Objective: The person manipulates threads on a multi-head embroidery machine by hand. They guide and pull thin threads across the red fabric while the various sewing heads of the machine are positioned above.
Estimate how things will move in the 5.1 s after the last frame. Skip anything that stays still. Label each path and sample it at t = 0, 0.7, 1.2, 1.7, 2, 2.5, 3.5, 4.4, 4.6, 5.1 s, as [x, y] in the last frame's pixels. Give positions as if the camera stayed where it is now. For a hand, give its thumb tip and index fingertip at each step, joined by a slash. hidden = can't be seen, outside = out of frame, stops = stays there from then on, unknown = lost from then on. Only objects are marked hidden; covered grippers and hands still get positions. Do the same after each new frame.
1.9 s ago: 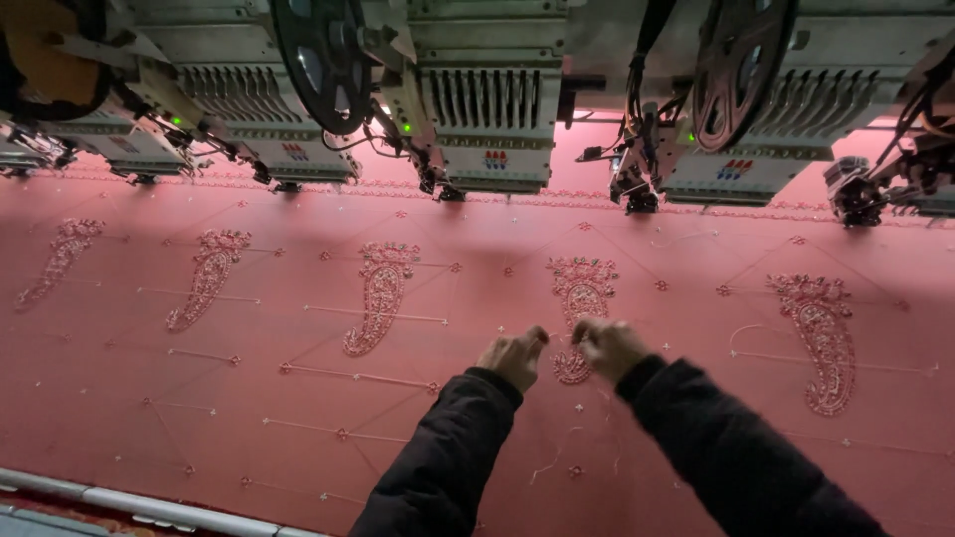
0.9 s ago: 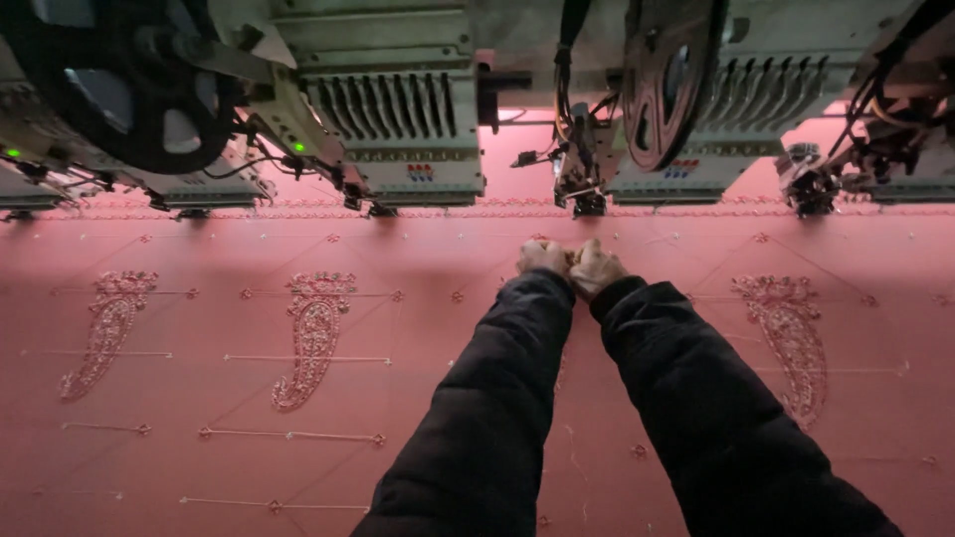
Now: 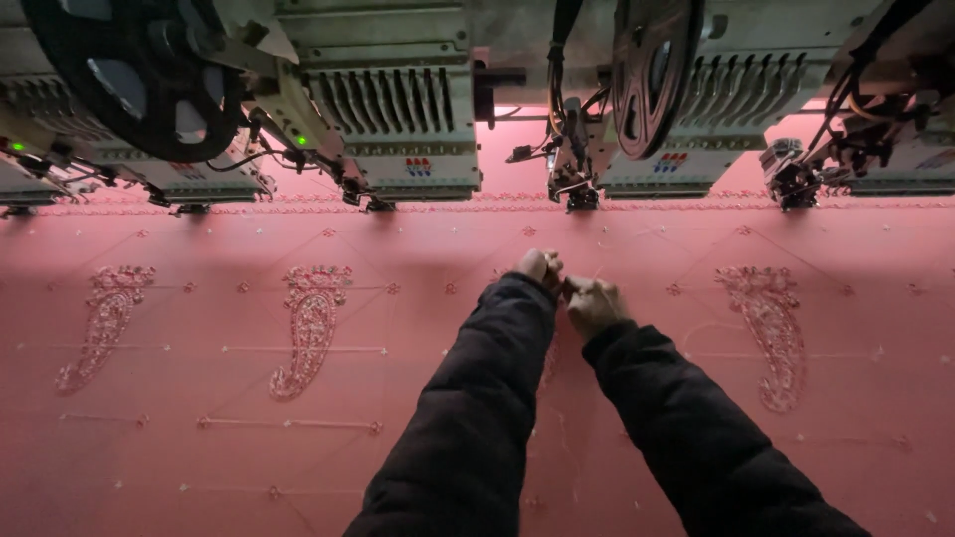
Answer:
left hand: [541, 253]/[557, 251] [494, 258]/[476, 259] [495, 256]/[482, 253] [488, 253]/[476, 245] [488, 268]/[474, 271] [483, 300]/[492, 290] [451, 262]/[455, 262] [458, 293]/[458, 285] [486, 316]/[487, 305] [484, 290]/[485, 291]
right hand: [576, 295]/[565, 299] [513, 250]/[511, 249] [502, 242]/[504, 245] [499, 231]/[492, 232] [497, 235]/[498, 224] [526, 258]/[521, 248] [441, 238]/[445, 247] [466, 260]/[458, 260] [493, 279]/[489, 287] [477, 238]/[499, 225]

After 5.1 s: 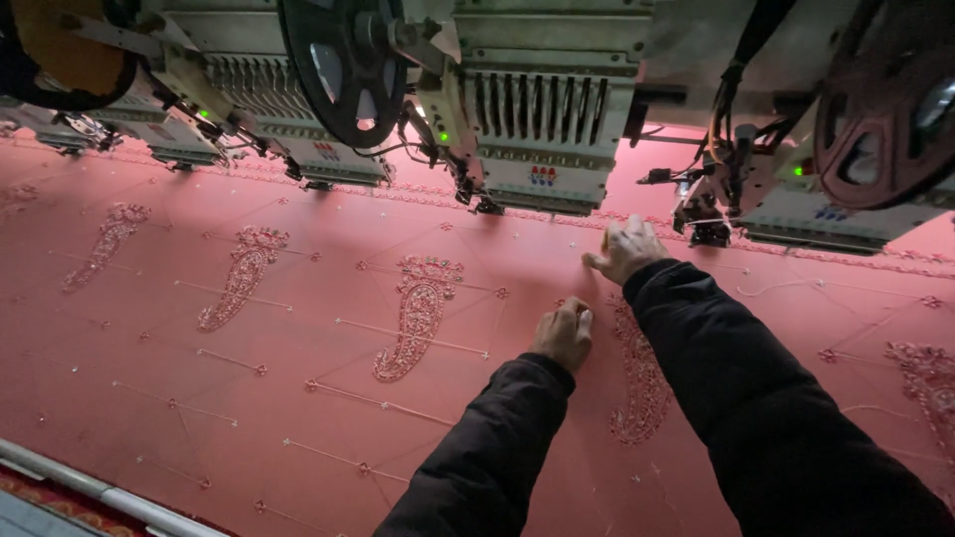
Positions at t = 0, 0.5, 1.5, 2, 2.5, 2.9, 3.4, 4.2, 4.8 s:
left hand: [585, 311]/[585, 312] [593, 257]/[591, 247] [591, 302]/[600, 300] [678, 287]/[667, 258] [678, 282]/[679, 273] [665, 283]/[676, 254] [697, 315]/[701, 309] [650, 445]/[655, 398] [567, 505]/[590, 513]
right hand: [585, 256]/[609, 247] [595, 256]/[605, 244] [621, 314]/[601, 302] [682, 281]/[701, 255] [686, 282]/[695, 274] [696, 281]/[699, 272] [713, 312]/[719, 319] [650, 422]/[673, 376] outside/[639, 506]

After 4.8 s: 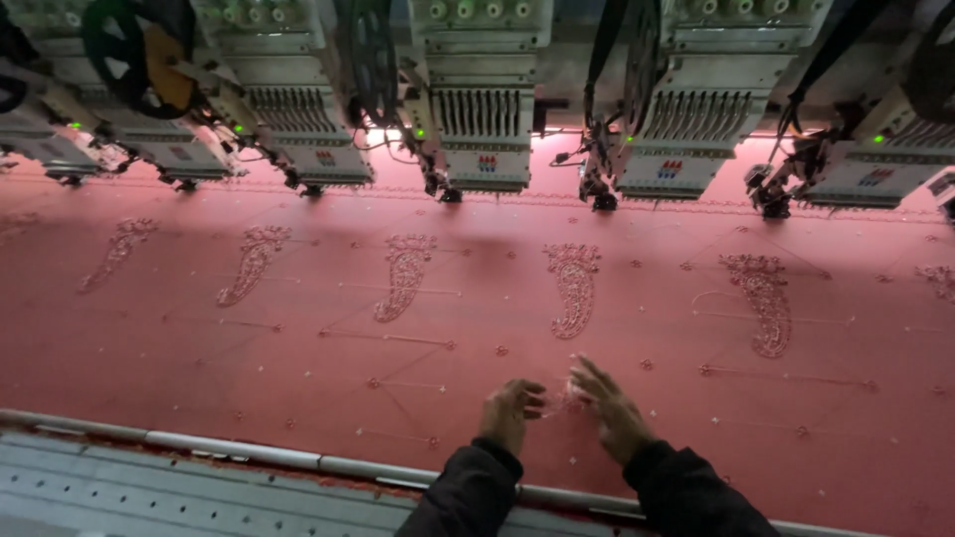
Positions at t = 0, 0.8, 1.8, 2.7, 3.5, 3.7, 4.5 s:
bunch of thin pale thread scraps: [558, 403] [497, 432] [496, 447] outside outside hidden hidden
left hand: [524, 391]/[541, 394] [479, 424]/[490, 414] [490, 460]/[500, 431] outside outside outside outside
right hand: [601, 408]/[571, 372] [507, 436]/[517, 387] [489, 473]/[488, 456] outside outside outside outside

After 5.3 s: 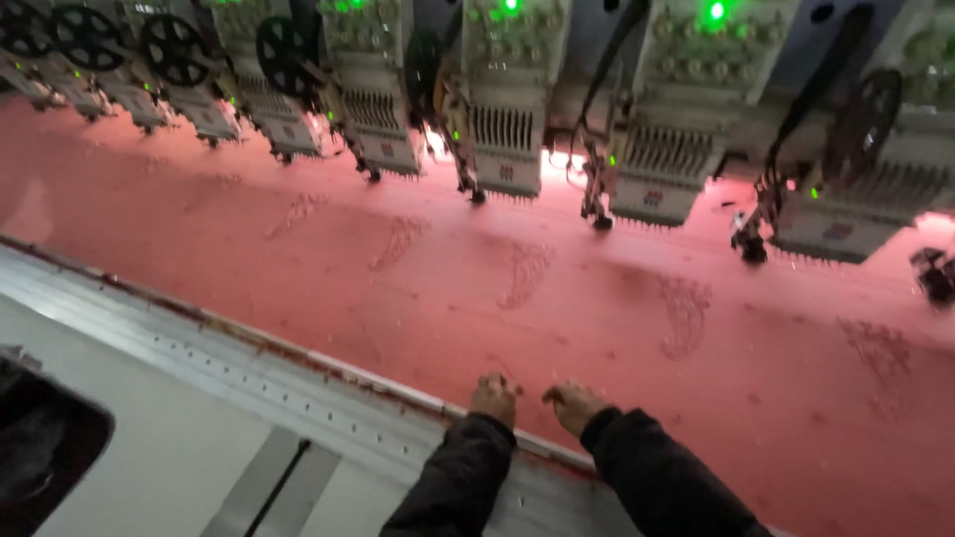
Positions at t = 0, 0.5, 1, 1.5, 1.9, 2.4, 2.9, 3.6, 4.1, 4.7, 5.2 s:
left hand: [513, 395]/[516, 386] [528, 396]/[520, 393] [515, 388]/[514, 383] [501, 389]/[501, 380] [503, 395]/[504, 387] [552, 373]/[550, 371] [555, 393]/[554, 392] [553, 387]/[551, 389] [515, 381]/[526, 373] [509, 372]/[512, 367] [482, 357]/[489, 356]
right hand: [554, 391]/[547, 388] [535, 408]/[531, 399] [530, 399]/[529, 398] [513, 398]/[508, 396] [506, 408]/[521, 407] [567, 388]/[568, 397] [573, 369]/[572, 376] [571, 378]/[568, 384] [547, 387]/[534, 382] [515, 378]/[516, 382] [543, 362]/[542, 371]

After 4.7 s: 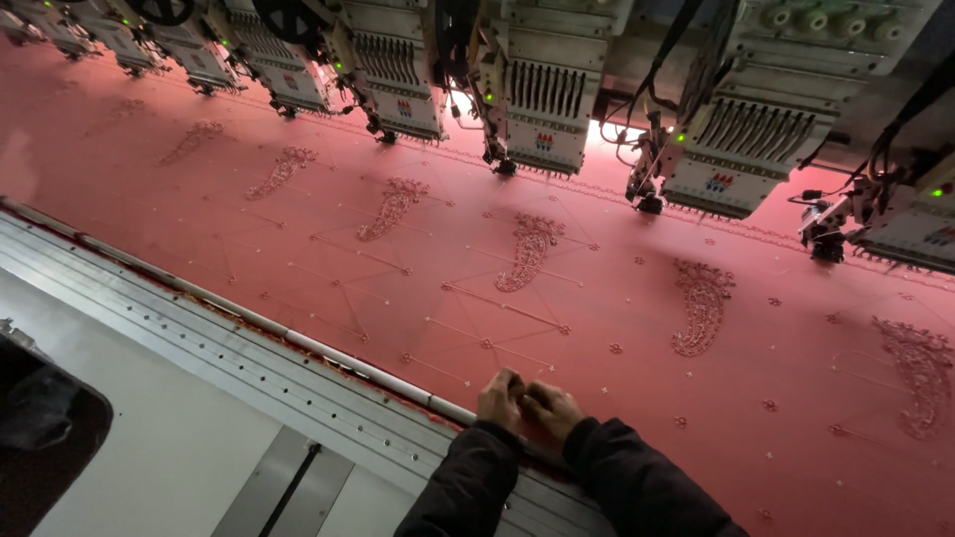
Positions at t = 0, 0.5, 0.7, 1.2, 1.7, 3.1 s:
left hand: [516, 390]/[520, 385] [487, 373]/[495, 372] [465, 358]/[474, 360] [468, 354]/[476, 332] [479, 359]/[481, 332] [447, 356]/[452, 332]
right hand: [522, 398]/[523, 402] [554, 381]/[552, 390] [533, 369]/[537, 380] [495, 376]/[507, 377] [495, 364]/[488, 370] [482, 349]/[491, 345]

